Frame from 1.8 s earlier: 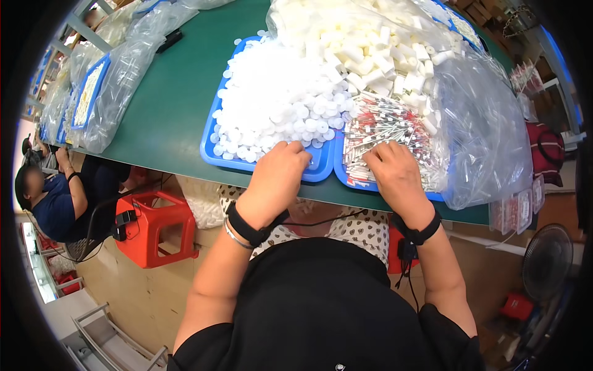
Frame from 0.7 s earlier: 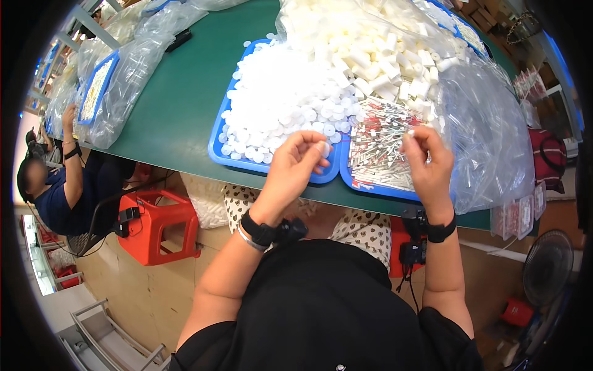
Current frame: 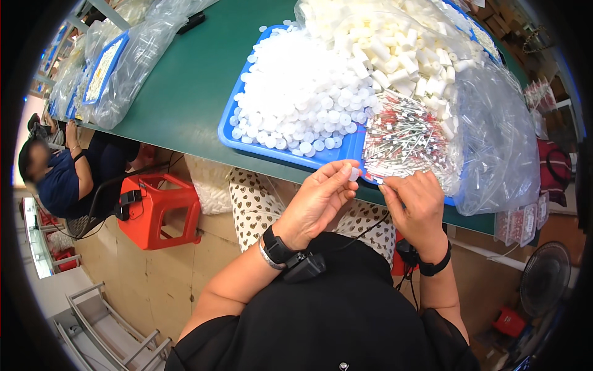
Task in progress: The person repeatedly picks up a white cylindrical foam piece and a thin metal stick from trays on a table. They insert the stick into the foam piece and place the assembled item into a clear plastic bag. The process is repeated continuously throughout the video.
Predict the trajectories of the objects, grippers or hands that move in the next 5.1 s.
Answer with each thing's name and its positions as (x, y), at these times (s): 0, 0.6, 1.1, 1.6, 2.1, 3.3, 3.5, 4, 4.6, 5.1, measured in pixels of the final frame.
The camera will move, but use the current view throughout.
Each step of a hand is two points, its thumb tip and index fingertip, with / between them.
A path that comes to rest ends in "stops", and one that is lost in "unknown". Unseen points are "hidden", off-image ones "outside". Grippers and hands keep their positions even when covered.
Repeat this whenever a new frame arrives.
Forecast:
translucent white round cap: (354, 173) (364, 180) (360, 181) (352, 172) (350, 171) (358, 165) (370, 173) (363, 174) (363, 173) (364, 180)
thin metal stick with white ends: (378, 181) (371, 184) (366, 185) (368, 183) (365, 184) (376, 173) (380, 179) (374, 189) (374, 191) (374, 198)
white foam cylinder: hidden hidden hidden hidden hidden hidden hidden hidden (434, 155) (385, 188)
left hand: (345, 167)/(355, 163) (357, 174)/(369, 174) (354, 174)/(366, 173) (343, 166)/(356, 164) (340, 166)/(351, 164) (349, 160)/(360, 158) (366, 174)/(373, 161) (355, 169)/(367, 165) (352, 166)/(369, 165) (357, 174)/(370, 175)
right hand: (386, 189)/(390, 184) (374, 190)/(378, 186) (368, 191)/(369, 186) (422, 175)/(426, 176) (419, 181)/(422, 180) (393, 184)/(399, 181) (387, 185)/(386, 184) (454, 131)/(454, 125) (434, 165)/(439, 159) (380, 197)/(389, 185)

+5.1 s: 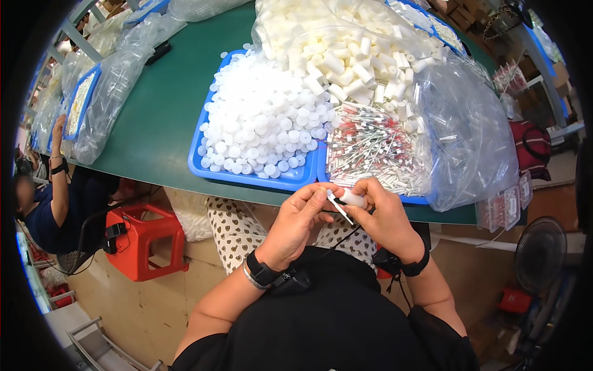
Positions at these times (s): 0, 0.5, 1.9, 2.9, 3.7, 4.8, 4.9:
translucent white round cap: (330, 194) (332, 193) (306, 199) hidden hidden hidden hidden
white foam cylinder: (352, 198) (339, 203) (324, 204) (321, 210) (332, 209) (312, 205) (313, 206)
left hand: (321, 189)/(336, 188) (324, 190)/(337, 187) (318, 193)/(328, 198) (333, 214)/(339, 188) (315, 195)/(338, 181) (290, 191)/(321, 178) (288, 191)/(319, 177)
right hand: (348, 208)/(356, 195) (346, 212)/(349, 204) (351, 220)/(352, 199) (337, 223)/(336, 208) (328, 214)/(331, 203) (310, 213)/(312, 199) (309, 212)/(311, 200)

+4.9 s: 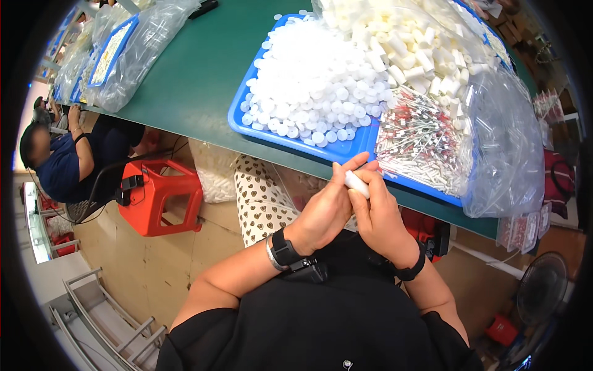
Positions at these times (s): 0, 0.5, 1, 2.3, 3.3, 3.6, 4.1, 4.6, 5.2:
white foam cylinder: (358, 184) (346, 197) hidden hidden hidden hidden hidden hidden hidden
translucent white round cap: hidden hidden hidden (364, 157) (363, 160) (362, 163) (366, 165) (376, 173) (366, 165)
thin metal stick with white ends: hidden hidden hidden (388, 169) (384, 176) (384, 177) (389, 175) (384, 177) (380, 182)
left hand: (336, 163)/(366, 155) (332, 166)/(360, 167) (312, 186)/(324, 199) (355, 151)/(366, 149) (356, 158)/(364, 151) (359, 160)/(365, 153) (361, 163)/(367, 156) (368, 172)/(380, 169) (356, 160)/(367, 159)
right hand: (353, 189)/(357, 177) (355, 185)/(337, 201) (335, 210)/(342, 192) (398, 173)/(405, 167) (397, 181)/(401, 176) (398, 182)/(402, 174) (400, 181)/(403, 174) (388, 183)/(392, 180) (426, 179)/(429, 176)

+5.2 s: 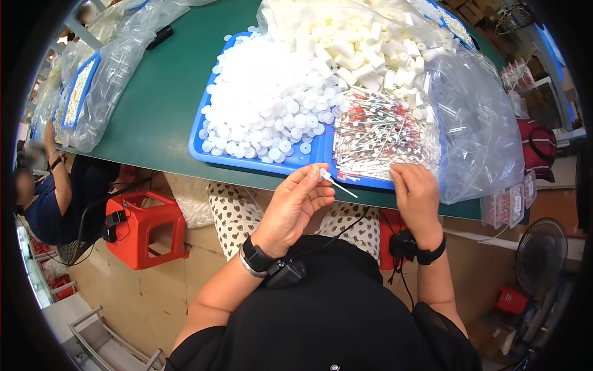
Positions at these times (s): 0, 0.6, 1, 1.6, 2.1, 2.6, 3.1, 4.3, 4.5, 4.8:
translucent white round cap: (324, 173) (326, 171) (327, 169) (337, 174) (334, 174) (336, 176) (341, 192) (324, 187) (321, 186) (315, 189)
thin metal stick with white ends: (342, 187) (346, 178) (349, 176) (348, 177) (349, 188) (350, 197) (349, 210) (354, 200) (358, 196) (350, 196)
white foam cylinder: hidden hidden hidden hidden (423, 114) (404, 137) (355, 205) (338, 195) (341, 192) (336, 193)
left hand: (313, 171)/(326, 167) (319, 170)/(329, 162) (321, 168)/(331, 159) (331, 177)/(341, 162) (324, 172)/(338, 166) (328, 173)/(346, 167) (334, 190)/(347, 187) (332, 182)/(344, 190) (336, 181)/(343, 185) (332, 183)/(336, 186)
right hand: (391, 176)/(394, 171) (394, 176)/(398, 174) (377, 186)/(382, 185) (358, 183)/(359, 186) (425, 117)/(423, 111) (408, 149)/(407, 135) (358, 201)/(347, 197) (435, 148)/(438, 134) (376, 202)/(380, 181) (366, 202)/(368, 184)

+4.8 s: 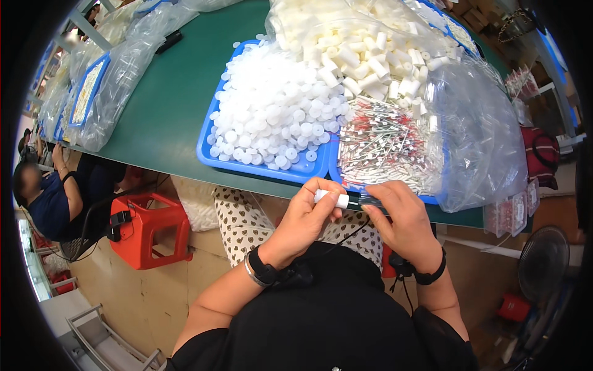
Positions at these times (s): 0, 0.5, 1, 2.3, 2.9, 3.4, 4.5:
white foam cylinder: (340, 200) (339, 201) (334, 207) (329, 205) (312, 218) hidden hidden
left hand: (336, 191)/(341, 193) (341, 204)/(344, 193) (344, 207)/(356, 184) (305, 187)/(337, 178) (302, 206)/(325, 207) (299, 200)/(308, 199) (316, 153)/(314, 148)
right hand: (369, 209)/(371, 192) (351, 214)/(354, 198) (335, 219)/(338, 204) (324, 207)/(326, 198) (308, 225)/(314, 220) (349, 202)/(351, 198) (391, 160)/(388, 154)

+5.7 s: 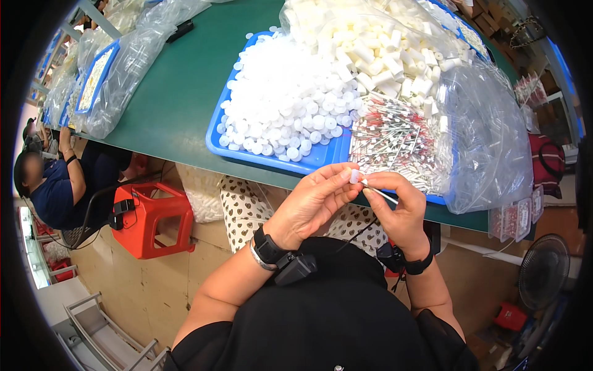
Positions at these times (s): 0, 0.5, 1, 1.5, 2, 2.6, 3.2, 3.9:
translucent white round cap: (354, 176) (356, 179) (345, 176) (350, 176) (350, 172) (360, 181) (344, 166) (366, 185)
thin metal stick with white ends: (379, 192) (361, 184) (360, 188) (366, 186) (366, 182) (370, 187) (360, 178) (380, 204)
left hand: (345, 169)/(356, 167) (346, 178)/(357, 178) (335, 170)/(347, 171) (342, 171)/(352, 167) (342, 167)/(351, 162) (357, 182)/(367, 165) (341, 166)/(351, 157) (360, 183)/(375, 176)
right hand: (369, 190)/(373, 181) (372, 190)/(366, 180) (413, 185)/(413, 177) (419, 182)/(418, 179) (387, 194)/(391, 191) (378, 191)/(375, 191) (401, 141)/(401, 131) (410, 173)/(407, 161)

